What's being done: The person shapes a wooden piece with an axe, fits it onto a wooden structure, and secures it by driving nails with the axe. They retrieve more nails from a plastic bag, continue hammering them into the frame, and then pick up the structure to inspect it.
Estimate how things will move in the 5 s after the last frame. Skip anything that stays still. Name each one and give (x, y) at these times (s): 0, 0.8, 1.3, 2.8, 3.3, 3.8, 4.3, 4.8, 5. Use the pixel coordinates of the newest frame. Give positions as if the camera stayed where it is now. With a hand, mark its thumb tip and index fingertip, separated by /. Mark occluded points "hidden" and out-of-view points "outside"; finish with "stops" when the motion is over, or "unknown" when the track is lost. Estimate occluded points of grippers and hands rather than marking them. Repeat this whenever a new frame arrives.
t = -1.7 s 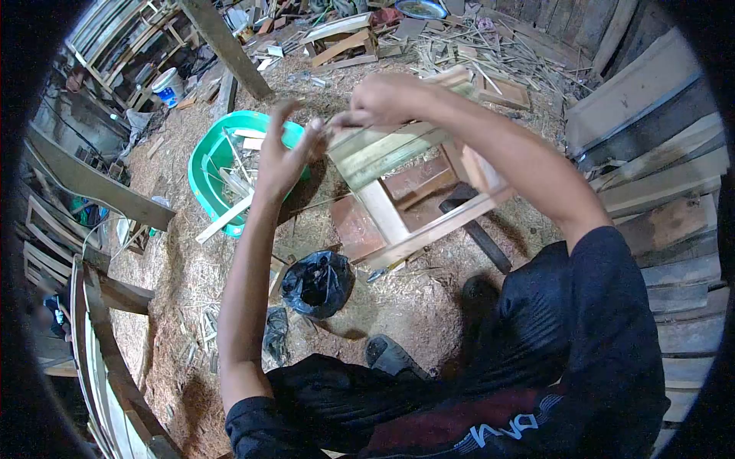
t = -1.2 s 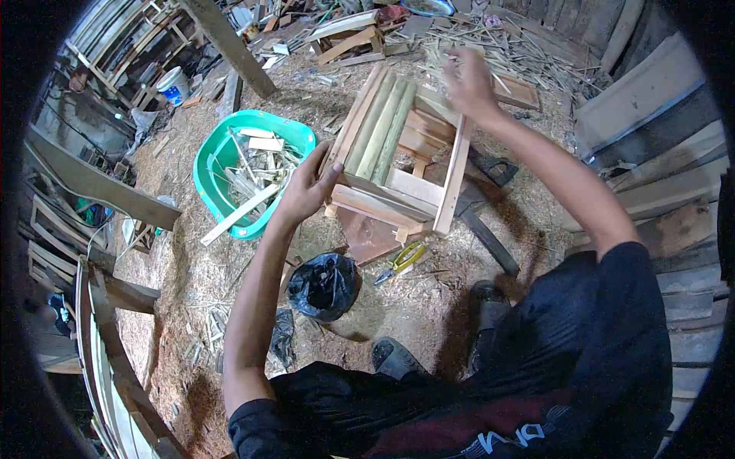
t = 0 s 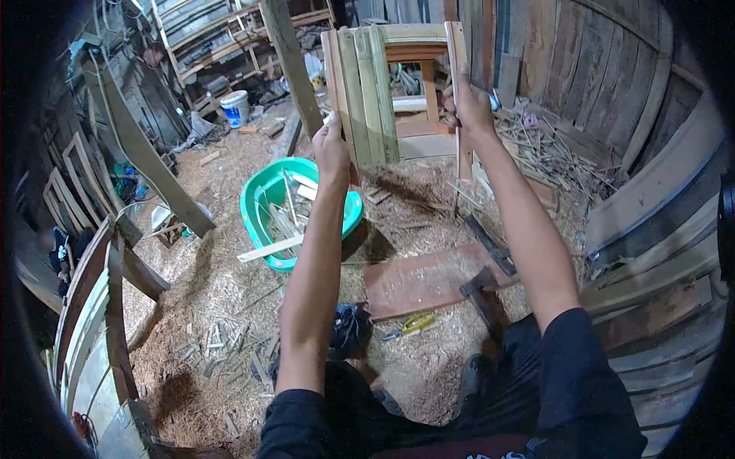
small slatted wooden shelf frame: (396, 98) (334, 87) (346, 76) (377, 116) (392, 176) (366, 141) (323, 139) (333, 163) (338, 144)
left hand: (330, 113)/(354, 120) (257, 107)/(287, 106) (249, 108)/(292, 104) (298, 98)/(316, 104) (276, 103)/(319, 119) (264, 106)/(300, 117) (219, 138)/(239, 128) (247, 137)/(259, 139) (225, 136)/(242, 129)
right hand: (460, 69)/(450, 96) (439, 36)/(414, 75) (458, 35)/(432, 74) (437, 59)/(433, 82) (443, 71)/(422, 91) (438, 65)/(418, 85) (323, 144)/(321, 115) (413, 59)/(409, 85) (399, 69)/(405, 94)

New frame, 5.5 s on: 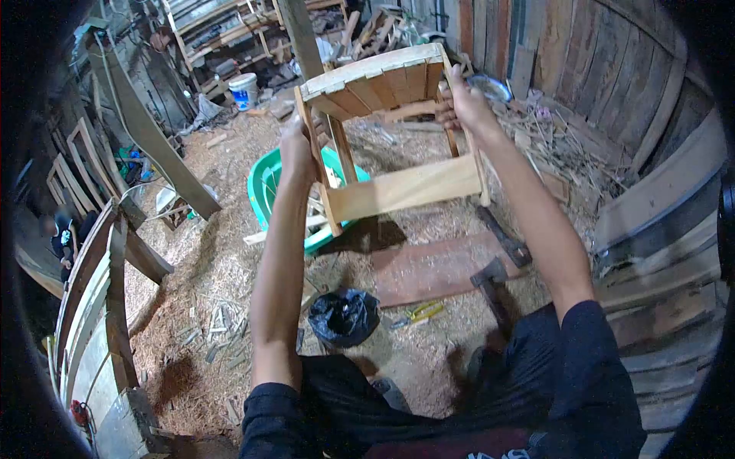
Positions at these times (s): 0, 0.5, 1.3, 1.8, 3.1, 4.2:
small slatted wooden shelf frame: (394, 138) (424, 232) (432, 225) (428, 231) (421, 205) (418, 189)
left hand: (293, 111)/(316, 114) (357, 159)/(379, 181) (390, 196)/(390, 194) (459, 196)/(446, 188) (400, 226)/(386, 215) unknown
right hand: (453, 66)/(442, 95) (463, 157)/(464, 178) (474, 198)/(473, 198) (445, 165)/(447, 182) (471, 207)/(470, 196) unknown

